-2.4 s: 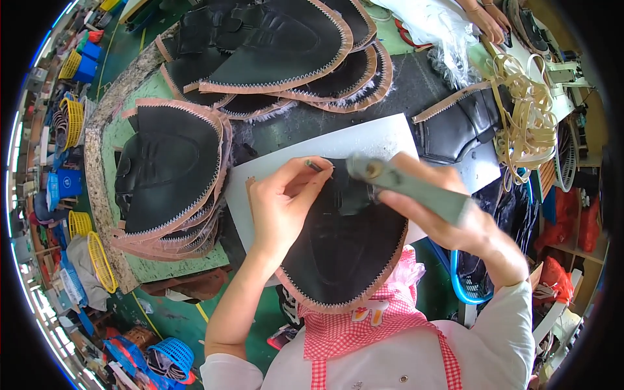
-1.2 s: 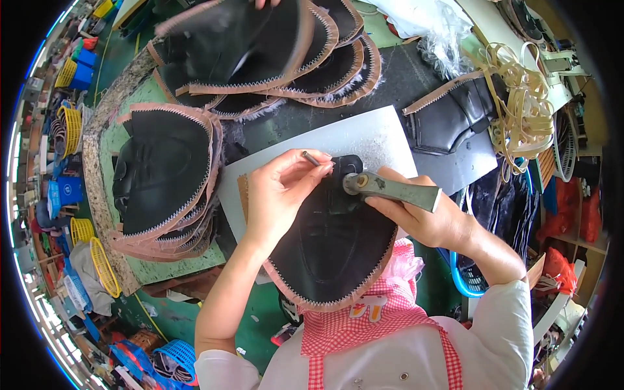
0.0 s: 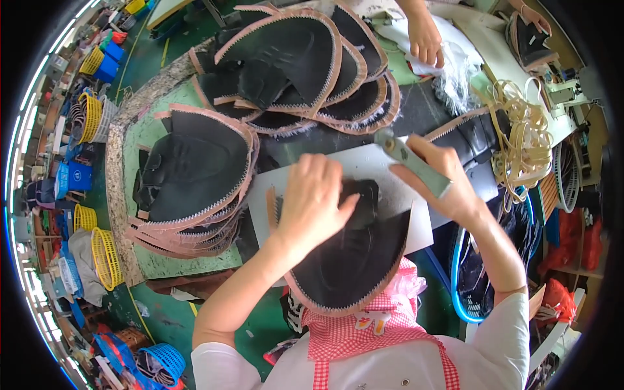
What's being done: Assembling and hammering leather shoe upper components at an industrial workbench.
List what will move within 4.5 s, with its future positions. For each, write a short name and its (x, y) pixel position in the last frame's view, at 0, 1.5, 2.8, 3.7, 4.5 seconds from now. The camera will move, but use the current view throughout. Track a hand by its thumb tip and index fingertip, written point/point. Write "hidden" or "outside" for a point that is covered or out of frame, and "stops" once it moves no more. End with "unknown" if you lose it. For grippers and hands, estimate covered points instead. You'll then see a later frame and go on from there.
hammer with wooden handle: (413, 164) (377, 186) (380, 222) (374, 214) (388, 216)
small metal punch: hidden (309, 205) (314, 191) (312, 184) (322, 184)
black leather shoe upper with tan trim: (343, 246) (174, 152) stops
black leather shoe upper with tan trim: (285, 60) (337, 231) (327, 254) (331, 256) (327, 252)
left hand: (350, 189)/(338, 181) (301, 206)/(304, 206) (320, 197)/(320, 191) (322, 192)/(324, 184) (333, 192)/(337, 184)
right hand: (395, 168)/(404, 158) (373, 200)/(375, 173) (365, 230)/(372, 222) (364, 230)/(368, 213) (375, 229)/(380, 219)

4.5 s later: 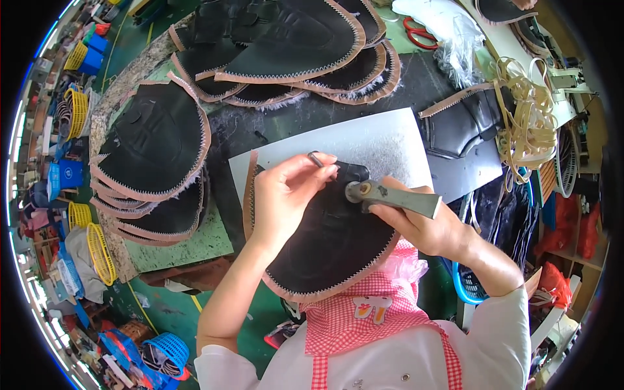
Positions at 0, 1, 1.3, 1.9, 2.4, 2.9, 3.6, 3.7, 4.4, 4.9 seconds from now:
hammer with wooden handle: (393, 198) (460, 204) (420, 171) (413, 164) stops
small metal punch: (317, 161) (342, 181) (321, 144) (249, 91) (205, 61) (236, 61) (302, 224) (316, 218) stops
black leather shoe upper with tan trim: (324, 234) (328, 234) (329, 223) (262, 203) (149, 164) stops
black leather shoe upper with tan trim: (291, 41) (291, 41) (291, 41) (254, 63) (228, 82) (237, 73) (227, 85) stops
black leather shoe upper with tan trim: hidden hidden hidden (295, 18) (302, 31) outside (289, 224) (286, 217) (287, 219) (284, 223)
left hand: (329, 170)/(333, 161) (340, 187)/(341, 179) (329, 156)/(315, 157) (204, 163)/(177, 166) (231, 56)/(206, 78) (260, 69)/(234, 72) (305, 226)/(291, 229) (311, 218)/(306, 215) (302, 217)/(305, 214) (302, 217)/(305, 216)
right hand: (377, 212)/(382, 200) (401, 210)/(402, 197) (408, 176)/(417, 166) (407, 76)/(399, 57) (326, 21)/(324, 21) outside (378, 251)/(379, 226) (341, 277)/(336, 222) (337, 269)/(335, 210) (356, 252)/(356, 203)

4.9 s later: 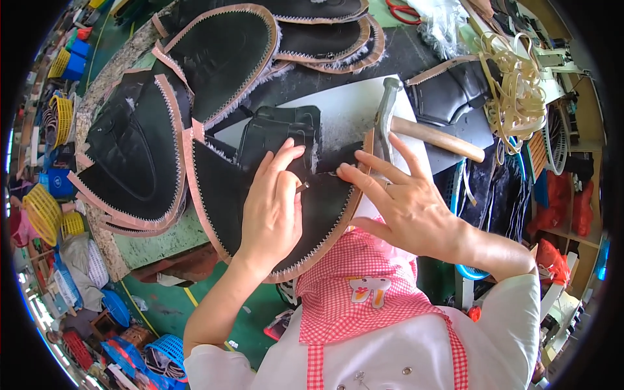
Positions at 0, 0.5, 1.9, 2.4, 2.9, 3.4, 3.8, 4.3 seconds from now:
hammer with wooden handle: (398, 125) (398, 125) (404, 116) (361, 139) (391, 92) (361, 118) (373, 133) (415, 116)
small metal punch: (302, 187) (292, 193) (264, 129) (280, 127) (293, 125) (281, 122) (269, 117) (306, 128)
black leather shoe upper with tan trim: (273, 195) (276, 192) (308, 183) (301, 187) stops
left hand: (292, 189)/(295, 187) (290, 193)/(287, 192) (266, 133)/(271, 130) (294, 133)/(297, 122) (302, 131)/(300, 125) (296, 130)/(296, 124) (288, 124)/(291, 113) (312, 134)/(311, 124)
right hand: (351, 222)/(347, 168) (348, 156)/(346, 133) (405, 131)/(411, 114) (345, 156)/(353, 140) (358, 130)/(358, 107) (352, 144)/(355, 131) (362, 154)/(363, 143) (360, 152)/(361, 137)

